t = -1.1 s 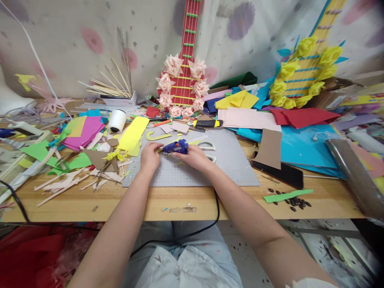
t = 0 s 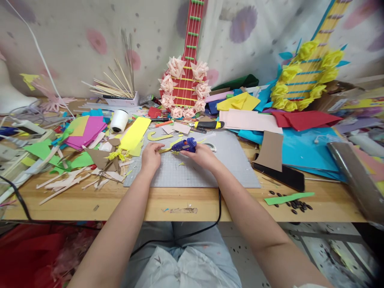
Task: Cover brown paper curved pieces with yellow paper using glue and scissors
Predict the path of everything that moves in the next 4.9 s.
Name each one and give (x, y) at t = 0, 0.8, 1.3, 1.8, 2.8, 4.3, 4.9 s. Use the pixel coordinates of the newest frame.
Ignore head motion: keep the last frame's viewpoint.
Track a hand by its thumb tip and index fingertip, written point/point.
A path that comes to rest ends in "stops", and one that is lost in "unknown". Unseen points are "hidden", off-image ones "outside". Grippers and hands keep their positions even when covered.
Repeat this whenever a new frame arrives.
blue hot glue gun: (187, 146) (200, 137) (235, 135) (230, 138) stops
curved yellow and brown paper piece: (165, 150) (166, 149) (163, 152) (161, 146) (165, 145) (165, 151) (163, 158)
left hand: (155, 152)/(165, 146) (158, 151)/(165, 146) (160, 154)/(160, 149) (157, 150)/(157, 148) (167, 148)/(165, 151) (171, 146)/(167, 150) (171, 146)/(171, 149)
right hand: (181, 152)/(184, 150) (194, 143)/(197, 146) (225, 138)/(229, 139) (230, 148)/(241, 150) (170, 148)/(173, 138) (170, 142)/(174, 139) (175, 139)/(176, 139)

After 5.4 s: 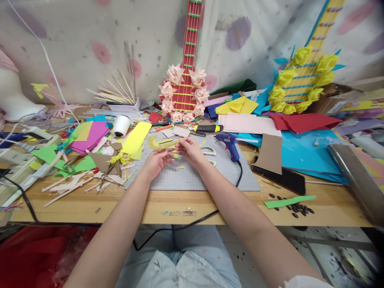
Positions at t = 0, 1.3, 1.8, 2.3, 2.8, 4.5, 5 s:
blue hot glue gun: (229, 141) (229, 141) (233, 131) (215, 140) (196, 151) hidden hidden
curved yellow and brown paper piece: (156, 146) (148, 146) stops
left hand: (170, 150)/(172, 147) (165, 146)/(163, 147) stops
right hand: (177, 138)/(181, 142) (231, 157)/(243, 160) (226, 137)/(224, 138) unknown

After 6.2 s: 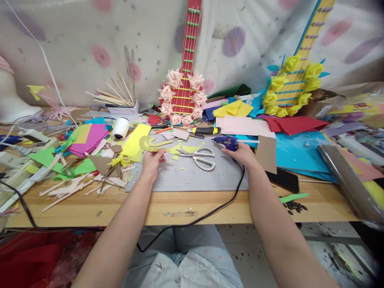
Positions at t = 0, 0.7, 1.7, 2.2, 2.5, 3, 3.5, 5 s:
curved yellow and brown paper piece: (147, 147) (148, 147) (147, 147) (149, 147) (146, 148) (151, 148) (153, 147) (157, 149)
right hand: (224, 149)/(232, 148) (165, 152)/(167, 148) (170, 151)/(174, 148) (171, 151)/(175, 146) (176, 148)/(180, 143) (171, 151)/(177, 147) (178, 145)/(181, 149) (171, 156)/(177, 157)

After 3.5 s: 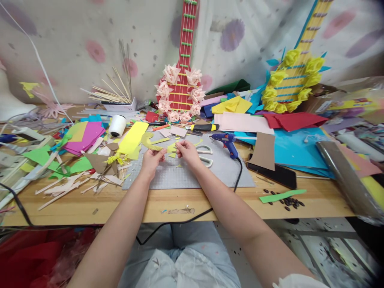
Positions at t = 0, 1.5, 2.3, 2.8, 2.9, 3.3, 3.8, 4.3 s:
curved yellow and brown paper piece: (149, 145) (153, 147) (169, 151) (169, 151) (168, 152) (167, 149) (172, 150) (166, 148)
right hand: (174, 143)/(178, 147) (167, 153)/(174, 155) (183, 155)/(185, 153) (182, 157)/(183, 154) (181, 158)/(181, 155) (183, 153)/(184, 150) (192, 147)/(191, 145) (210, 149)/(214, 151)

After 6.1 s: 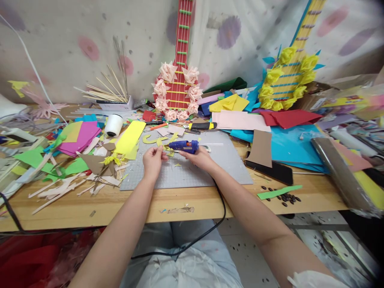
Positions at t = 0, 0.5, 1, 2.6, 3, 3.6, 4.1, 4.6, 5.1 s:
blue hot glue gun: (187, 146) (186, 146) (188, 146) (229, 133) (227, 138) stops
curved yellow and brown paper piece: (164, 147) (163, 147) (164, 147) (164, 147) (165, 147) (174, 149) (175, 152) (176, 155) (172, 151)
left hand: (163, 145)/(163, 151) (163, 145)/(162, 151) (162, 146)/(162, 151) (160, 144)/(159, 150) (161, 145)/(162, 149) (169, 149)/(170, 151) stops
right hand: (179, 152)/(181, 151) (179, 153)/(181, 152) (181, 152)/(183, 153) (220, 135)/(222, 141) (224, 147)/(236, 148) (177, 146)/(177, 148) (175, 152)/(176, 153) stops

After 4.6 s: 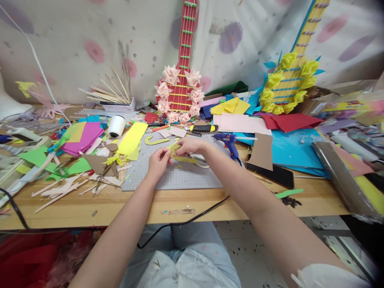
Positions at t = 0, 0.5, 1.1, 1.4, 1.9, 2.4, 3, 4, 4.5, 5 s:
curved yellow and brown paper piece: (178, 157) (173, 152) (173, 151) (172, 151) (174, 156) (179, 160) (184, 163) (179, 163) (178, 162) (178, 160)
left hand: (172, 151)/(171, 154) (170, 149)/(169, 153) (169, 147)/(168, 151) (174, 151)/(171, 155) (171, 151)/(167, 157) (173, 150)/(171, 144) (176, 152)/(179, 140) (175, 152)/(171, 142) (177, 154)/(171, 146) (175, 151)/(173, 146)
right hand: (175, 156)/(177, 155) (176, 155)/(178, 156) (180, 157)/(180, 155) (177, 155)/(180, 156) (183, 147)/(179, 149) (177, 148)/(179, 147) (178, 147)/(181, 147) (176, 148)/(178, 148) (173, 154)/(176, 148) (177, 150)/(179, 147)

